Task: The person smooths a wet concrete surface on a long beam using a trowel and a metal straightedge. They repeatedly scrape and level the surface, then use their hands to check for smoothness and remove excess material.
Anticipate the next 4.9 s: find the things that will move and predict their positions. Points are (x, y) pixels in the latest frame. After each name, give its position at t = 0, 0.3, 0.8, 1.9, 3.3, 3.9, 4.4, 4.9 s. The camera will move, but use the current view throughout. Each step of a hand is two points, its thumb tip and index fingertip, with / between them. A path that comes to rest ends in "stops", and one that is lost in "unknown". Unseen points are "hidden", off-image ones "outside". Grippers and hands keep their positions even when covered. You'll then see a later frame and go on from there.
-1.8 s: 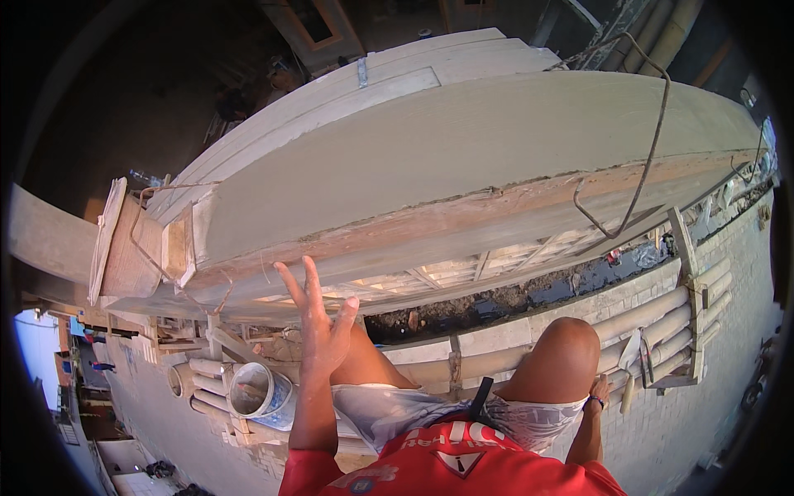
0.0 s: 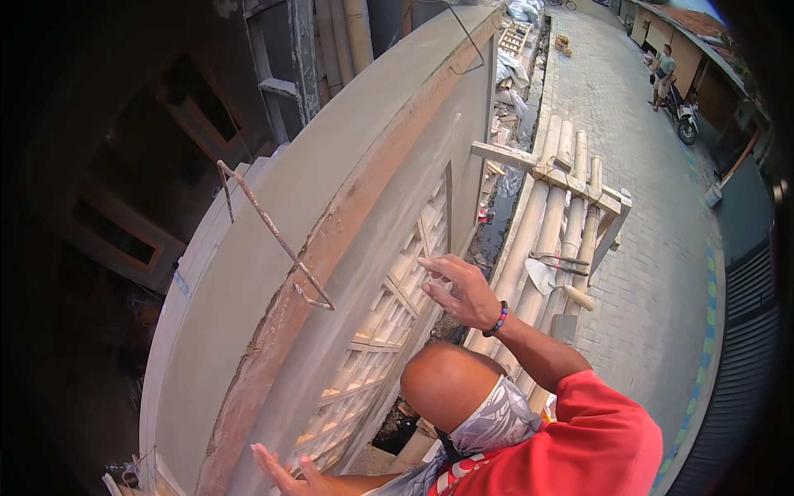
left hand: (280, 457)/(247, 446) (326, 430)/(286, 404) (350, 355)/(310, 323) outside unknown
right hand: (446, 278)/(443, 253) (379, 303)/(366, 274) (332, 311)/(318, 275) (300, 477)/(293, 469) (246, 474)/(244, 467) stops

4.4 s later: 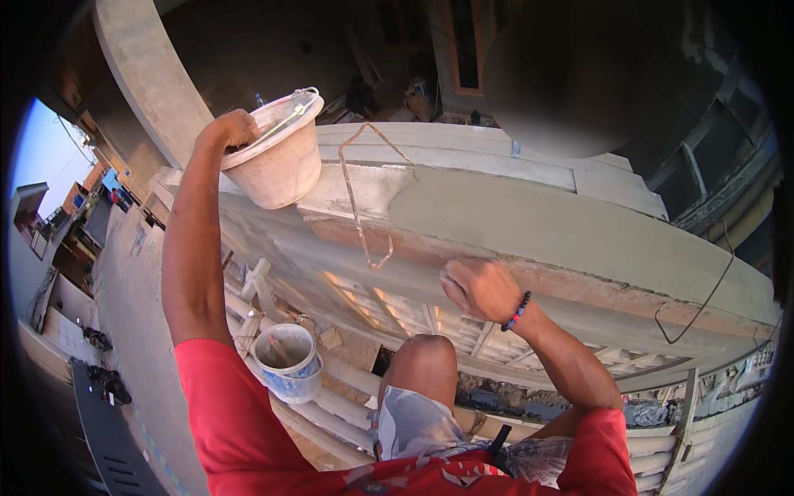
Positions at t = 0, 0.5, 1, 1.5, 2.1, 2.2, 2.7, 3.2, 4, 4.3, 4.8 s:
bent rebar clamp: (347, 180) (347, 180) (350, 183) (349, 181) (346, 153) (349, 153) (362, 173) (365, 169) (374, 145) (384, 137) (400, 123)
left hand: (253, 141)/(253, 138) (240, 112)/(231, 101) (365, 268)/(365, 247) (366, 260)/(385, 264) (345, 250)/(372, 258) (344, 249)/(371, 257) (366, 254)/(374, 279) (360, 237)/(368, 266) (359, 196)/(365, 233) (366, 188)/(370, 224) (369, 163)/(374, 196)
right hand: (446, 282)/(451, 273) (445, 284)/(452, 277) (405, 286)/(407, 278) (404, 285)/(408, 276) (380, 286)/(388, 272) (380, 285)/(387, 272) (396, 284)/(398, 275) (399, 282)/(405, 275) (399, 282)/(404, 274) (398, 283)/(398, 273) (395, 286)/(398, 276)

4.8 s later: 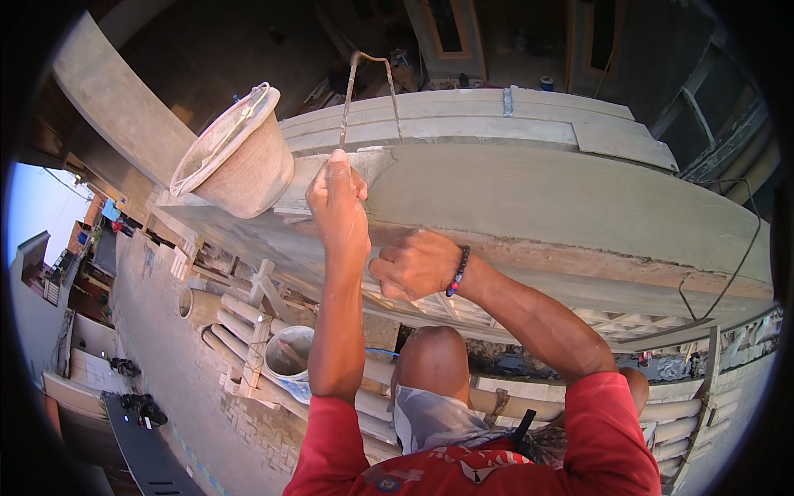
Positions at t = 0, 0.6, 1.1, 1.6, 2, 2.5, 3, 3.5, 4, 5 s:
bent rebar clamp: (347, 105) (213, 111) (85, 258) (169, 201) (188, 194) (192, 202) (192, 202) (192, 202) (192, 202) hidden
left hand: (332, 154)/(346, 189) (220, 160)/(267, 192) (110, 318)/(126, 315) (187, 216)/(195, 207) (198, 203)/(200, 197) (198, 207)/(203, 210) (166, 227)/(169, 229) (364, 244)/(341, 193) (365, 240)/(332, 174) (365, 258)/(291, 239)
right hand: (388, 281)/(391, 269) (391, 280)/(395, 268) (407, 268)/(408, 266) (419, 269)/(425, 269) (423, 271)/(431, 272) (425, 273)/(429, 272) (413, 278)/(422, 277) (398, 279)/(403, 274) (407, 298)/(415, 289) (620, 304)/(626, 302)

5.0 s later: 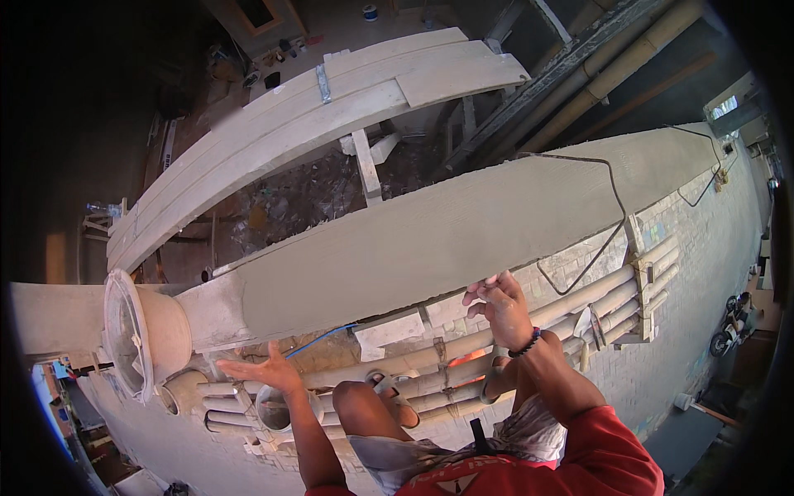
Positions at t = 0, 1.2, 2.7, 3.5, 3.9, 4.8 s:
left hand: (273, 336)/(220, 362) (424, 325)/(401, 305) (399, 315)/(388, 296) (383, 324)/(368, 308) (462, 330)/(435, 321) (592, 266)/(571, 235)
right hand: (484, 288)/(489, 283) (580, 392)/(579, 377) (626, 382)/(621, 371) (655, 208)/(643, 199) (660, 202)/(647, 195) (657, 211)/(646, 199)

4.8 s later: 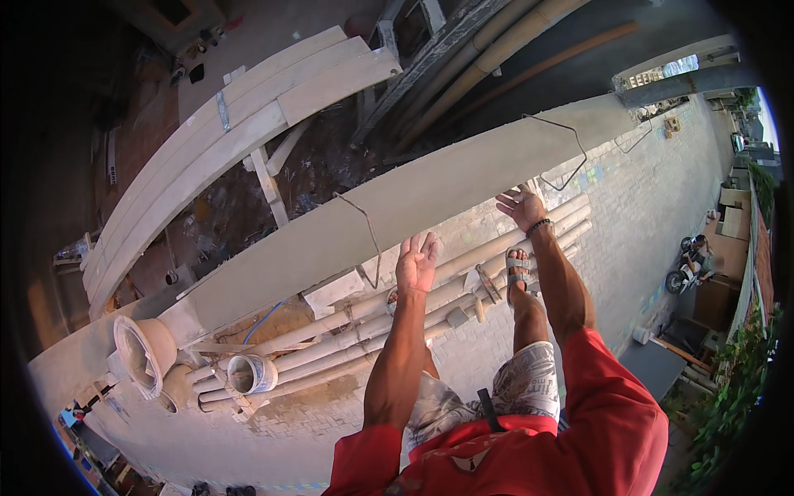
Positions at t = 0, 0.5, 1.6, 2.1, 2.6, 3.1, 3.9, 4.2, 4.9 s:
bent rebar clamp: (641, 136) (641, 136) (646, 137) (646, 141) (647, 138) (646, 138) (650, 131) (652, 128) (649, 104)
left hand: (423, 256)/(413, 227) (480, 227)/(430, 226) (472, 200)/(436, 214) (589, 172)/(599, 164) (592, 143)/(605, 134) stops
right hand: (515, 195)/(508, 181) (501, 218)/(506, 189) (627, 150)/(623, 141) (628, 147)/(617, 149) (628, 146)/(617, 150) (627, 147)/(616, 151) (638, 144)/(629, 150) (642, 140)/(635, 147) (645, 116)/(638, 124)

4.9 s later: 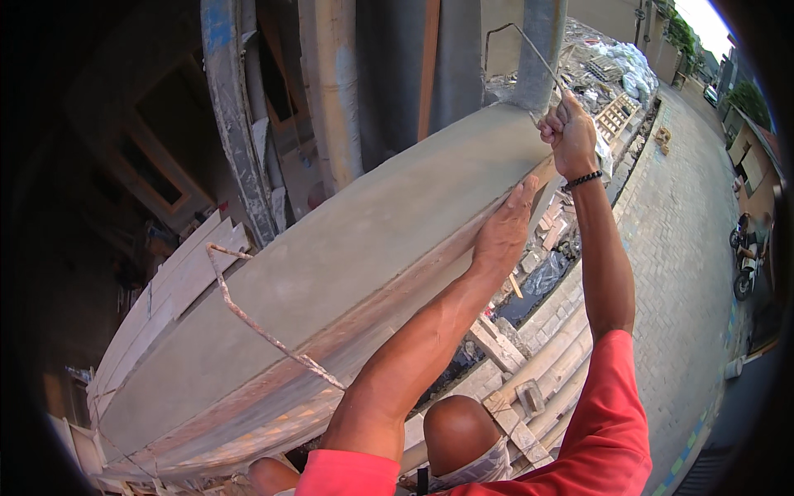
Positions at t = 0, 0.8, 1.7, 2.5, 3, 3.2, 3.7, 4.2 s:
bent rebar clamp: (536, 52) (707, 220) (591, 364) (590, 362) (586, 365) (584, 368) (586, 354) hidden
left hand: (516, 223)/(524, 193) (519, 218)/(526, 186) (515, 218)/(526, 185) (512, 219)/(526, 187) (510, 217)/(523, 185) (510, 217)/(524, 185) (509, 218)/(526, 187) (555, 231)/(549, 185)
right hand: (566, 90)/(565, 117) (717, 266)/(697, 264) (595, 392)/(586, 391) (580, 399)/(577, 395) (572, 400)/(571, 398) (568, 400)/(568, 399) (569, 364)/(572, 357) (469, 296)/(475, 267)

